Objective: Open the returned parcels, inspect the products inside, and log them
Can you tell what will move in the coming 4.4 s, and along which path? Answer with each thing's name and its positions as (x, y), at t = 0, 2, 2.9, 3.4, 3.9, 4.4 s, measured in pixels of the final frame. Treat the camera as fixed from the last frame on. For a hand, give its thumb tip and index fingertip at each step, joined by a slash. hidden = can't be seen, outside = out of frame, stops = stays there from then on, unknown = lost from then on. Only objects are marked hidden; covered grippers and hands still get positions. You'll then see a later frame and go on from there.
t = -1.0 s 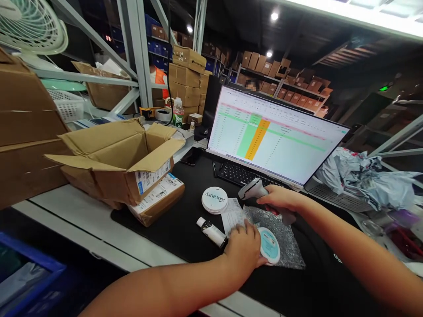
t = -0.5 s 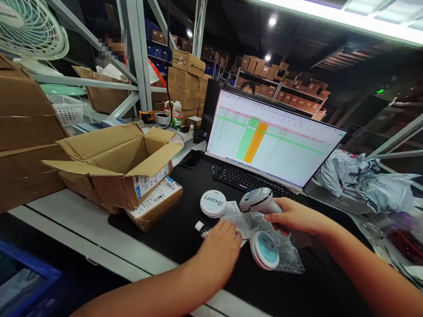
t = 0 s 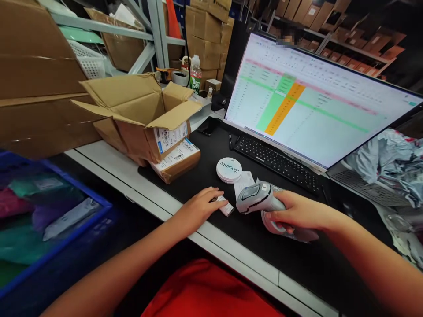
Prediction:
grey handheld barcode scanner: (263, 201) (417, 274) stops
round white jar with Sbeauty logo lid: (229, 169) (238, 169) (227, 170) (225, 169) (225, 168) (223, 165)
small dark bottle with white cap and label: (224, 205) (229, 196) stops
left hand: (214, 205)/(227, 205) (252, 166)/(251, 159) (234, 176)/(236, 157) (229, 176)/(232, 155) (230, 174)/(229, 154) (231, 171)/(225, 150)
right hand: (266, 217)/(264, 216) (348, 203)/(357, 200) (342, 205)/(345, 199) (342, 205)/(342, 199) (342, 205)/(345, 198) (342, 205)/(347, 199)

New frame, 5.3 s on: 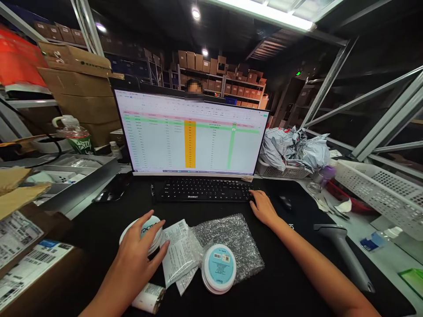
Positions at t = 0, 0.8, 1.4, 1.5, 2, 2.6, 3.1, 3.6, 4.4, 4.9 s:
left hand: (165, 239)/(164, 222) (162, 239)/(162, 224) (156, 240)/(144, 217) (155, 241)/(143, 217) (153, 242)/(143, 219) (151, 244)/(145, 221) (151, 245)/(143, 219) (151, 246)/(142, 220) (151, 247)/(144, 219) (148, 253)/(144, 220)
right hand: (252, 202)/(247, 192) (249, 200)/(245, 194) (247, 201)/(244, 194) (247, 201)/(244, 194) (247, 201)/(244, 196) (282, 196)/(286, 191) (280, 200)/(280, 193) (280, 200)/(278, 194) (281, 202)/(279, 193) (277, 202)/(279, 194)

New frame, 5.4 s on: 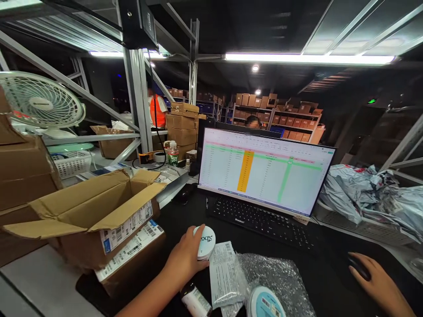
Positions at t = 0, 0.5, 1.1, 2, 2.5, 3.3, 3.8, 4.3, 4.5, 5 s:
black computer mouse: (359, 267) (357, 266) (355, 264) (360, 264) (361, 263) (367, 267) stops
left hand: (202, 263)/(203, 227) (201, 265)/(203, 228) (201, 263)/(203, 227) (204, 255)/(202, 226) stops

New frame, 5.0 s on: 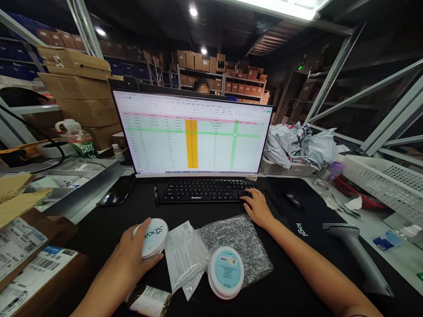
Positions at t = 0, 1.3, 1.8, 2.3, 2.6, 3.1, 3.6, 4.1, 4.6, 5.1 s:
round white jar with Sbeauty logo lid: (153, 239) (138, 232) (130, 237) stops
black computer mouse: (293, 201) (293, 199) (300, 202) (303, 201) (311, 194) stops
left hand: (157, 249)/(147, 221) (147, 237)/(131, 214) (180, 232)/(181, 218) (233, 199)/(231, 189) (238, 195)/(234, 182) (239, 197)/(232, 183) (239, 198)/(232, 182) (238, 198)/(232, 182) (239, 198)/(232, 183) (239, 201)/(235, 184)
right hand: (247, 203)/(241, 198) (288, 200)/(286, 191) (289, 200)/(286, 191) (289, 200)/(287, 190) (277, 192)/(272, 186) (245, 206)/(241, 198) (244, 207)/(240, 199) (245, 207)/(240, 198) (247, 207)/(242, 197) (265, 196)/(262, 188)

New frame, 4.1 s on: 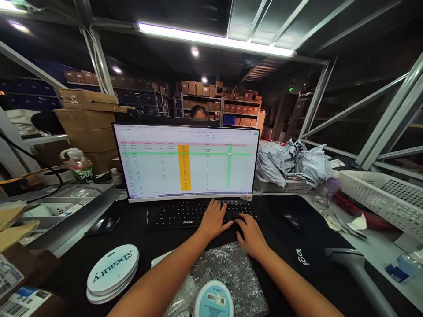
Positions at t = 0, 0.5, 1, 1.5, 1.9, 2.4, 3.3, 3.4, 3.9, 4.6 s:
round white jar with blue label: (214, 302) (214, 302) (214, 302) (214, 302) (214, 302) (214, 302) (213, 316) (193, 294) (153, 252) (109, 238)
round white jar with Sbeauty logo lid: (113, 273) (113, 273) (113, 273) (113, 273) (130, 259) (126, 267) (144, 256) (147, 246) (162, 274) (134, 244)
black computer mouse: (291, 221) (291, 221) (291, 221) (290, 225) (288, 227) (287, 225) (286, 229) stops
left hand: (232, 221)/(226, 204) (233, 222)/(226, 204) (233, 225)/(229, 206) (184, 241)/(182, 219) (139, 259)/(121, 236) (123, 259)/(111, 250) (139, 264)/(141, 242) (142, 251)/(142, 233) (127, 243)/(162, 243) (102, 238)/(116, 230)
right hand: (240, 232)/(235, 221) (241, 231)/(236, 220) (260, 219)/(256, 210) (285, 222)/(284, 210) (283, 223)/(282, 212) (284, 223)/(284, 213) outside/(199, 278) (178, 312)/(186, 266) (143, 242)/(154, 241) outside

